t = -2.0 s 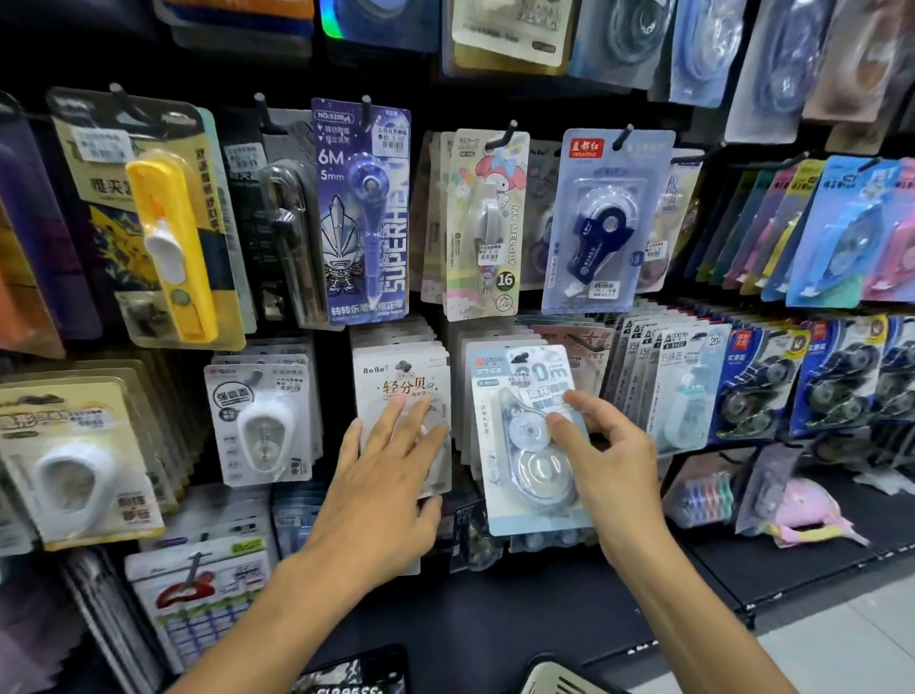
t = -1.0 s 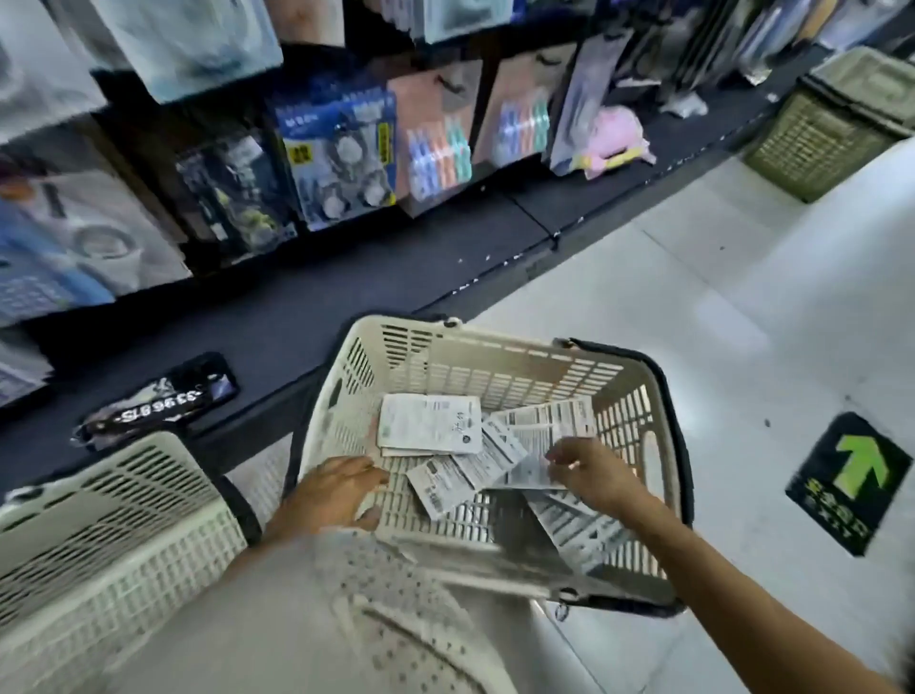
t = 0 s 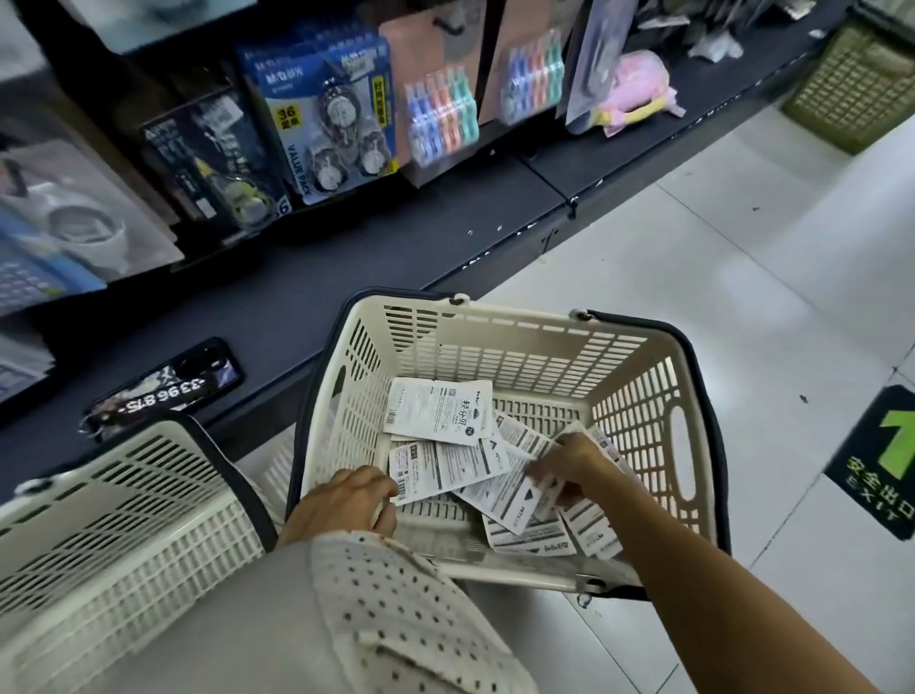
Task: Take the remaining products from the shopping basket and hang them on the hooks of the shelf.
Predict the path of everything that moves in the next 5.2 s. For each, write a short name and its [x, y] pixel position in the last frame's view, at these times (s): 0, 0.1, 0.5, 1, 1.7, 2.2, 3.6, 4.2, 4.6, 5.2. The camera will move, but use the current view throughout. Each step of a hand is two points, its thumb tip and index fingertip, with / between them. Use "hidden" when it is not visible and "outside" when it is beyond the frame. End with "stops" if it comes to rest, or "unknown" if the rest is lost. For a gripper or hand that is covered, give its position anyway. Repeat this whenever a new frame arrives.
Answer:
pink correction tape pack: [529, 534] [529, 534] [529, 534] [529, 534] [465, 479] [488, 506] outside hidden hidden hidden
green correction tape pack: [515, 479] [513, 478] [476, 451] [401, 426] [365, 442] [389, 464] hidden hidden hidden hidden
purple 30m correction tape pack: hidden hidden hidden hidden [435, 534] [342, 434] [117, 232] [132, 169] outside outside
left hand: [395, 491]/[402, 476] [397, 488]/[404, 473] [400, 494]/[406, 458] [429, 462]/[387, 366] [398, 467]/[372, 418] [418, 539]/[396, 481] outside outside outside outside
right hand: [525, 473]/[543, 463] [526, 477]/[543, 470] [510, 424]/[502, 394] [455, 391]/[442, 366] [472, 454]/[470, 425] [483, 501]/[484, 445] outside outside outside outside

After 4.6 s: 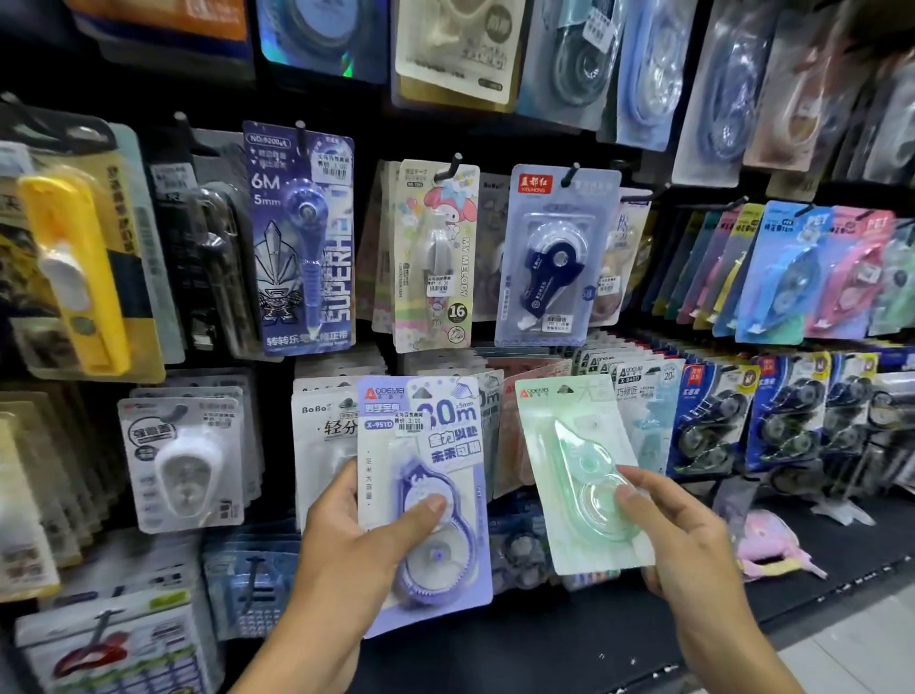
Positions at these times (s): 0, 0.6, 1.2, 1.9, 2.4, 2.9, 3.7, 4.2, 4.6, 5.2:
green correction tape pack: [583, 472] [518, 432] [518, 432] hidden hidden hidden hidden hidden hidden hidden
purple 30m correction tape pack: [425, 501] [432, 493] [584, 468] [530, 428] stops
white BoBo correction tape pack: hidden hidden hidden hidden hidden hidden outside outside [369, 603] [186, 508]
white BoBo correction tape pack: hidden hidden hidden hidden hidden hidden outside outside [269, 649] outside
left hand: [443, 510]/[424, 457] [437, 485]/[434, 447] [421, 516]/[416, 436] outside outside outside outside outside [297, 667]/[293, 582] outside
right hand: [615, 491]/[610, 470] [519, 511]/[542, 456] [614, 478]/[620, 453] outside outside outside outside/[526, 681] [520, 594]/[504, 592] [442, 613]/[456, 577] [293, 524]/[309, 499]

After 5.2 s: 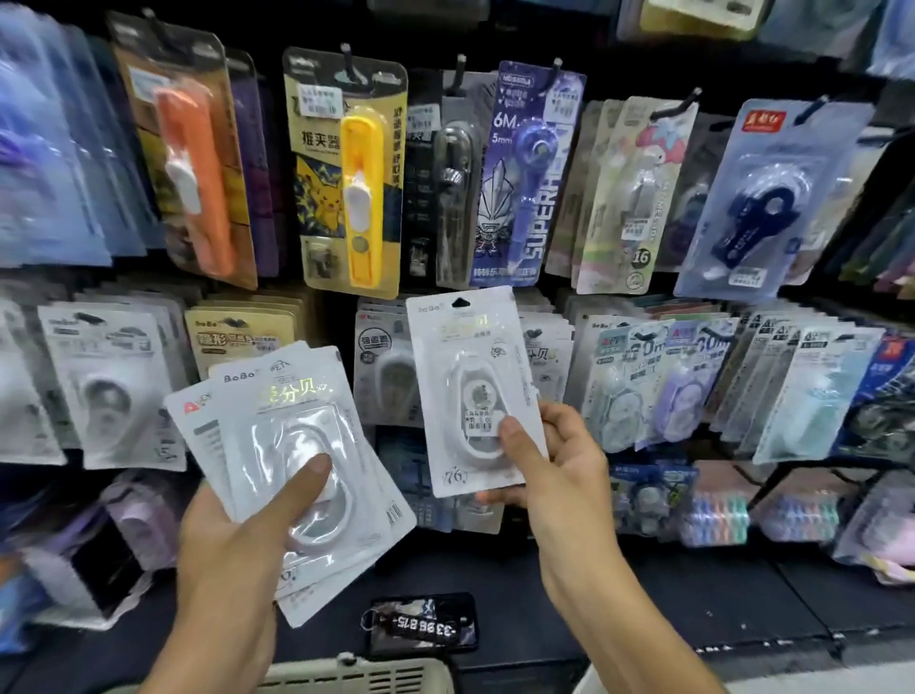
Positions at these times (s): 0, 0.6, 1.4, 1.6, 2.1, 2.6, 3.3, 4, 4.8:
light blue 30m correction tape pack: [623, 386] [623, 386] [623, 386] [623, 386] [622, 383] [748, 389] [802, 377] stops
purple 30m correction tape pack: [207, 436] [276, 415] [318, 385] [326, 378] [392, 374] [440, 385] [421, 410] [424, 407] [551, 410]
white BoBo correction tape pack: [475, 389] [544, 432] [524, 385] [523, 388] [566, 394] stops
white BoBo correction tape pack: [300, 465] [361, 449] [397, 435] [405, 435] [457, 431] [502, 442] [487, 457] [671, 414] [682, 382]
white BoBo correction tape pack: [389, 508] [446, 503] [475, 495] [479, 494] [517, 502] [554, 518] [544, 525] [479, 462] [608, 430]
left hand: [322, 473]/[286, 433] [380, 468]/[356, 419] [418, 453]/[392, 400] [426, 457]/[398, 401] [481, 462]/[445, 401] [510, 466]/[488, 416] [504, 476]/[471, 427] [512, 478]/[477, 430] [597, 434]/[585, 400]
right hand: [503, 426]/[512, 408] [575, 455]/[579, 434] [539, 412]/[539, 392] [531, 418]/[535, 401] [586, 408]/[642, 385] [752, 407]/[736, 400] [531, 433]/[565, 414] [706, 421]/[701, 423] [641, 467]/[640, 450]

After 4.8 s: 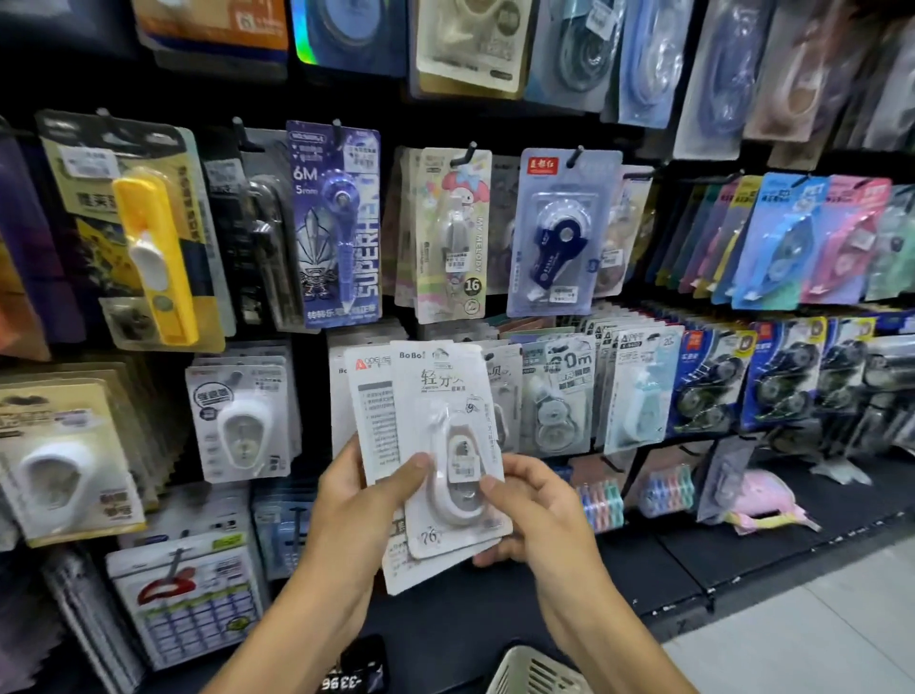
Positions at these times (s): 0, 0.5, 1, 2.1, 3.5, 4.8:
purple 30m correction tape pack: [379, 444] [358, 468] [365, 463] [408, 455] [543, 389] [543, 389]
white BoBo correction tape pack: [450, 451] [498, 436] [502, 415] [482, 408] stops
left hand: [430, 459]/[418, 427] [374, 458]/[357, 434] [375, 455]/[365, 429] [423, 434]/[434, 415] [502, 577]/[518, 508] outside
right hand: [473, 483]/[475, 466] [526, 457]/[528, 437] [536, 434]/[529, 413] [427, 511]/[460, 414] [589, 507]/[585, 497] outside

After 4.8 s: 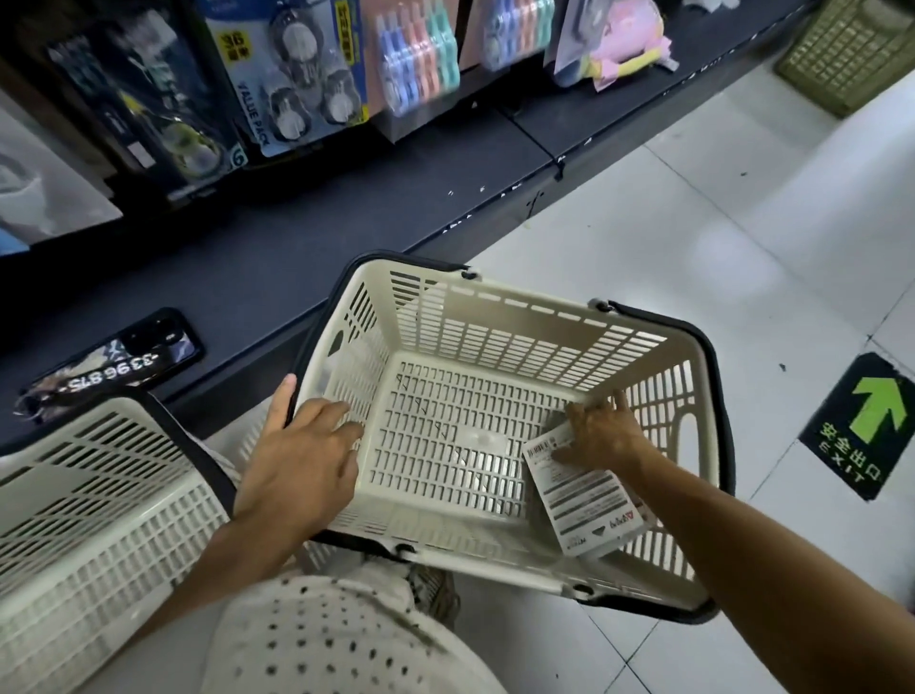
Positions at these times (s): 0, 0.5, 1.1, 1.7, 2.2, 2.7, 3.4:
green correction tape pack: [579, 494] [556, 484] hidden hidden hidden hidden hidden
purple correction tape pack: [639, 522] [605, 499] [409, 166] outside outside hidden hidden
left hand: [334, 472]/[341, 445] [363, 436]/[371, 407] [294, 213]/[265, 108] unknown
right hand: [551, 449]/[561, 416] [569, 412]/[553, 411] [415, 211]/[355, 258] unknown

